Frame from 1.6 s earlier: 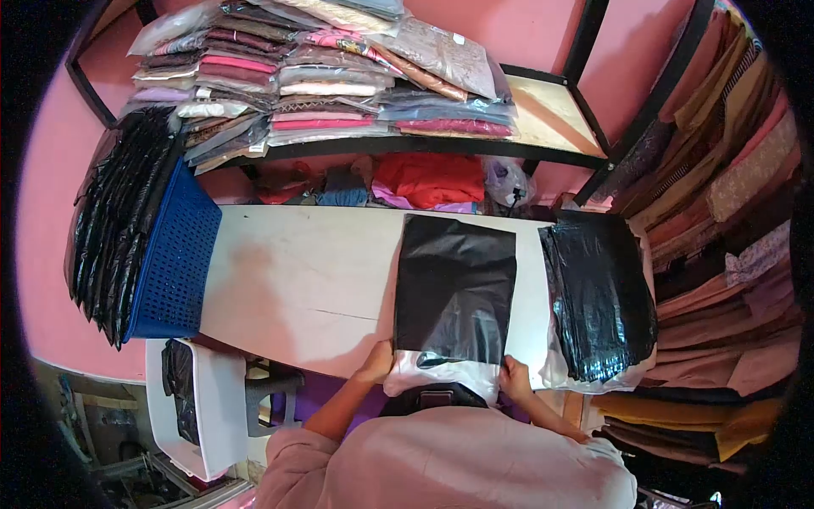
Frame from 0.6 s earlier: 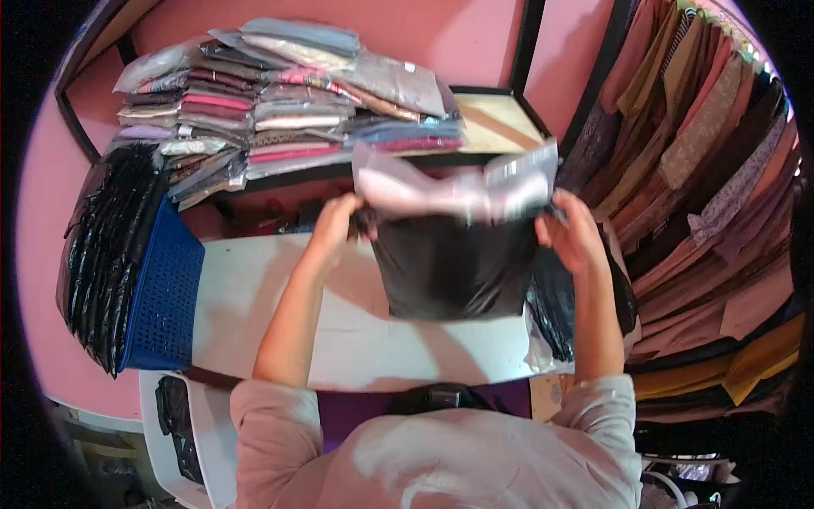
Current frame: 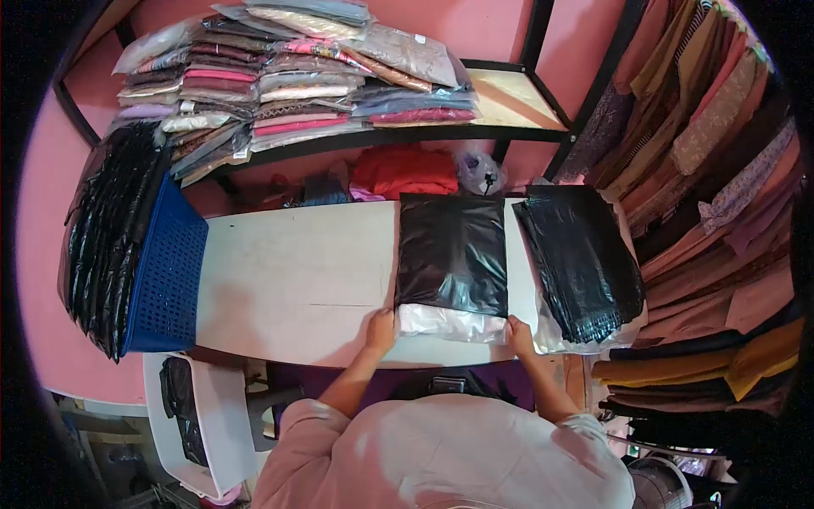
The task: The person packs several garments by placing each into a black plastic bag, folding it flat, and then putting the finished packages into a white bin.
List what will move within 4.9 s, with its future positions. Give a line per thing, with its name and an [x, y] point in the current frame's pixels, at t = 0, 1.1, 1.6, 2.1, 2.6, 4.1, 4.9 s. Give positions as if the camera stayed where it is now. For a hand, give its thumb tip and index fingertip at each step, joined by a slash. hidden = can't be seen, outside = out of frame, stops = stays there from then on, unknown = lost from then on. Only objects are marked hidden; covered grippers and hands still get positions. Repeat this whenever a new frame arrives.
pale garment in clear plastic: [452, 322] [445, 335] [452, 284] [454, 211] [447, 343] [459, 333] [458, 325]
left hand: [393, 318]/[392, 316] [386, 320]/[387, 309] [375, 265]/[376, 272] [351, 197]/[346, 215] [388, 333]/[382, 328] [414, 341]/[416, 338] [451, 315]/[453, 309]
right hand: [509, 321]/[508, 322] [503, 330]/[508, 325] [535, 263]/[537, 278] [555, 215]/[565, 220] [506, 334]/[511, 327] [489, 353]/[485, 340] [475, 331]/[471, 321]

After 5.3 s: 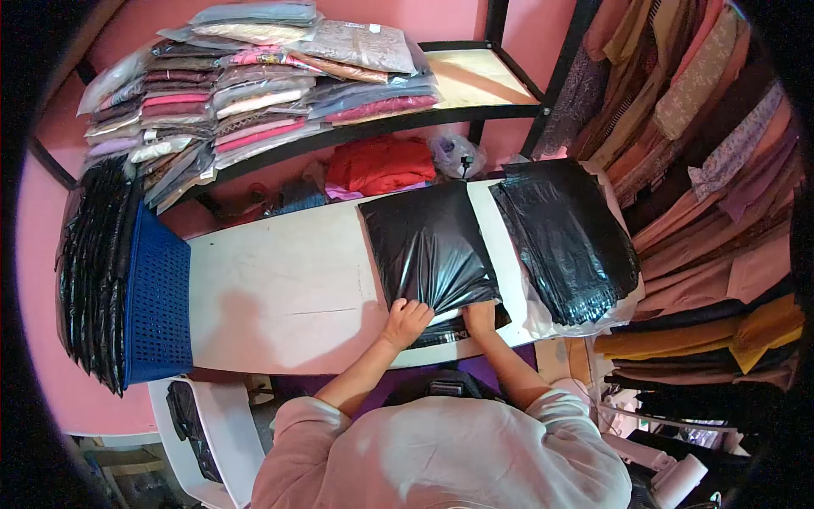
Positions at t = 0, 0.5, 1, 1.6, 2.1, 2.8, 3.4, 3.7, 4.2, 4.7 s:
black plastic mailer bag: [427, 252] [428, 250] [428, 249] [430, 248] [430, 245] [429, 244] [428, 238] [425, 237] [424, 238] [426, 223]
left hand: [428, 318]/[428, 316] [415, 328]/[425, 310] [414, 314]/[418, 303] [399, 314]/[405, 304] [407, 314]/[413, 306] [406, 339]/[408, 321] [397, 301]/[393, 301] [400, 298]/[393, 300] [398, 316]/[400, 306] [389, 293]/[389, 284]
right hand: [464, 308]/[465, 298] [469, 314]/[473, 304] [443, 333]/[426, 310] [437, 324]/[423, 307] [458, 311]/[459, 306] [498, 306]/[491, 298] [495, 276]/[495, 272] [485, 268]/[491, 264] [494, 286]/[484, 274] [493, 260]/[488, 249]

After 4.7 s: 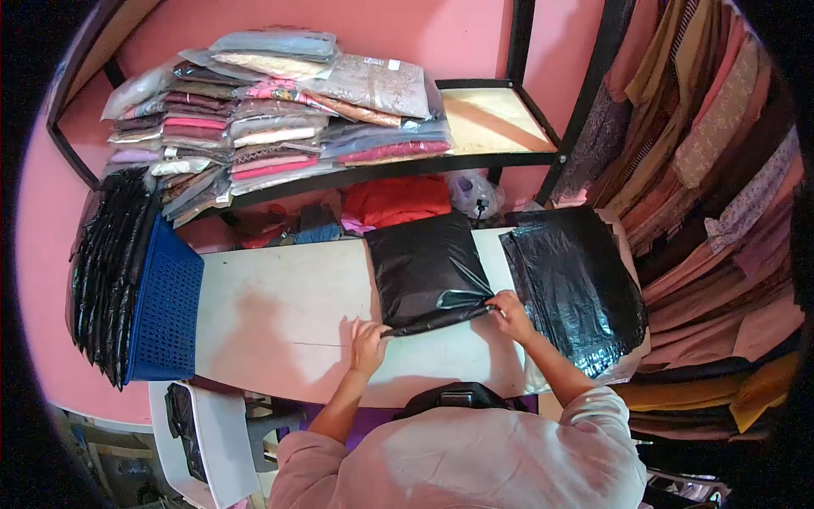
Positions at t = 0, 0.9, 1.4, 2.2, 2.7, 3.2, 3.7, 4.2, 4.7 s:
black plastic mailer bag: [429, 272] [442, 329] [441, 323] [410, 359] [376, 400] [323, 450] [204, 452] [180, 461] [203, 460]
left hand: [386, 336]/[387, 328] [366, 279]/[362, 283] [380, 282]/[375, 280] [338, 341]/[344, 334] [305, 376]/[317, 371] [256, 444]/[268, 437] [165, 451]/[171, 444] [159, 459]/[163, 454] [184, 466]/[186, 460]
right hand: [493, 313]/[489, 302] [458, 248]/[466, 245] [499, 321]/[510, 310] [455, 390]/[453, 383] [408, 440]/[416, 424] [355, 485]/[360, 460] [216, 481]/[214, 465] [176, 468]/[177, 460] [200, 472]/[205, 462]

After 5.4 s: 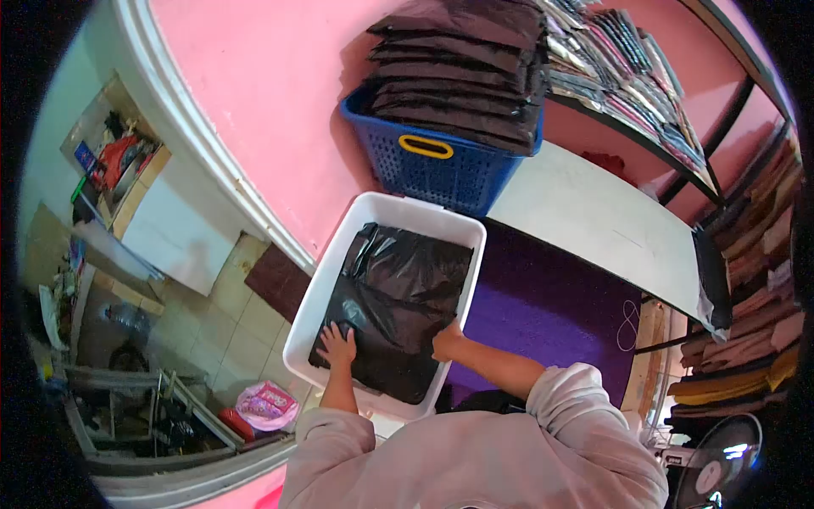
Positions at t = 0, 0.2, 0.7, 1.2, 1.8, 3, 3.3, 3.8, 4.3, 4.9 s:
black plastic mailer bag: [388, 331] [386, 329] [380, 297] stops
black plastic mailer bag: [712, 280] [712, 280] [712, 280] [712, 280] [712, 280] [715, 276] [715, 276] [728, 264] [685, 239] [682, 233]
left hand: [352, 330]/[331, 322] [345, 328]/[328, 325] [412, 329]/[403, 322] [567, 336]/[565, 323] [601, 307]/[596, 288] [623, 272]/[618, 246] [624, 272]/[617, 247] [623, 272]/[615, 246] [659, 252]/[645, 237] [664, 254]/[660, 244]
right hand: [437, 357]/[434, 334] [428, 352]/[429, 340] [521, 350]/[515, 335] [618, 420]/[614, 416] [633, 380]/[632, 375] [704, 285]/[706, 287] [704, 286]/[705, 285] [710, 260]/[710, 260] [669, 267]/[666, 266] [673, 271]/[671, 255]

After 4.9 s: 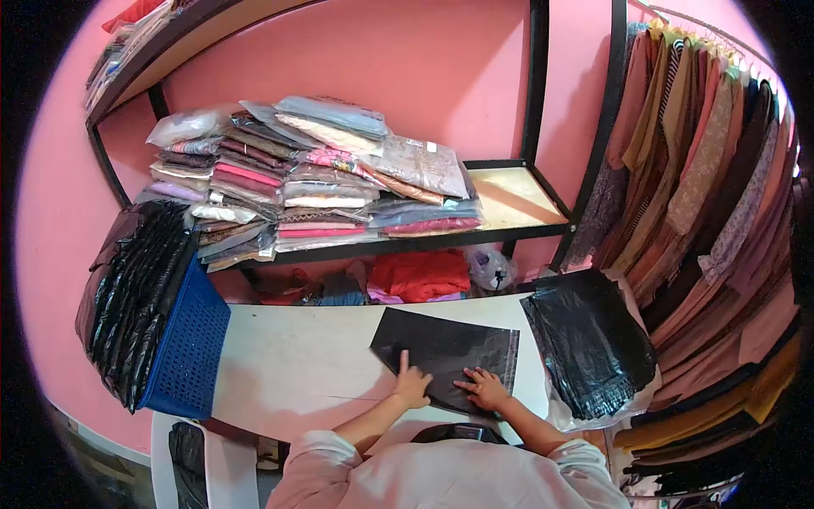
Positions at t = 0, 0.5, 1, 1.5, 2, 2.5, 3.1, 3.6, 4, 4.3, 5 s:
black plastic mailer bag: [448, 356] [424, 356] [402, 365] [392, 362] stops
patterned garment in clear plastic: [420, 164] [420, 164] [420, 164] [418, 160] [449, 205] [481, 361] [483, 369] [488, 366] [512, 305] [508, 301] [475, 366]
left hand: [426, 395]/[424, 380] [416, 386]/[393, 366] [396, 398]/[380, 372] [393, 398]/[378, 371] [391, 396]/[377, 372] [390, 400]/[377, 373] [434, 349]/[412, 336] [443, 325]/[443, 330] [445, 285]/[444, 289] [427, 319]/[430, 316] [427, 397]/[421, 404]
right hand: [469, 399]/[455, 382] [458, 391]/[464, 368] [442, 328]/[435, 315] [422, 179]/[415, 165] [494, 241]/[475, 218] [508, 414]/[494, 404] [515, 320]/[528, 314] [524, 324]/[521, 328] [586, 280]/[580, 291] [590, 308]/[580, 316] [527, 393]/[533, 379]

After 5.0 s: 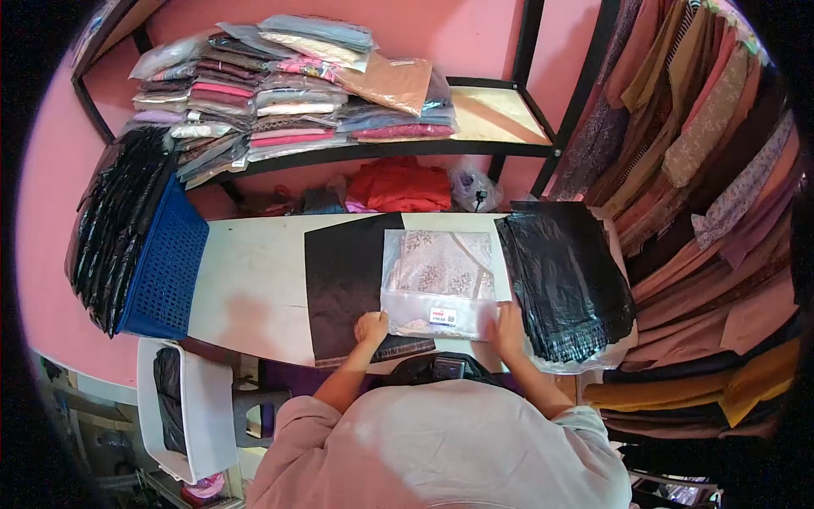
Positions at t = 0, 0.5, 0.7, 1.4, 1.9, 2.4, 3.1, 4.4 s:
black plastic mailer bag: [356, 288] [356, 288] [356, 288] [356, 288] [356, 288] [356, 288] [356, 288] [388, 289]
patterned garment in clear plastic: [439, 282] [436, 279] [437, 276] [425, 292] [435, 300] [439, 312] [442, 317] [514, 308]
left hand: [386, 311]/[381, 319] [380, 314]/[376, 320] [398, 308]/[385, 294] [390, 310]/[383, 285] [393, 305]/[382, 288] [392, 310]/[385, 296] [401, 336]/[389, 327] [390, 348]/[397, 327]
right hand: [490, 319]/[498, 304] [478, 326]/[469, 312] [473, 325]/[467, 312] [480, 298]/[492, 297] [410, 271]/[404, 230] [418, 305]/[411, 289] [414, 351]/[414, 316] [520, 310]/[518, 307]

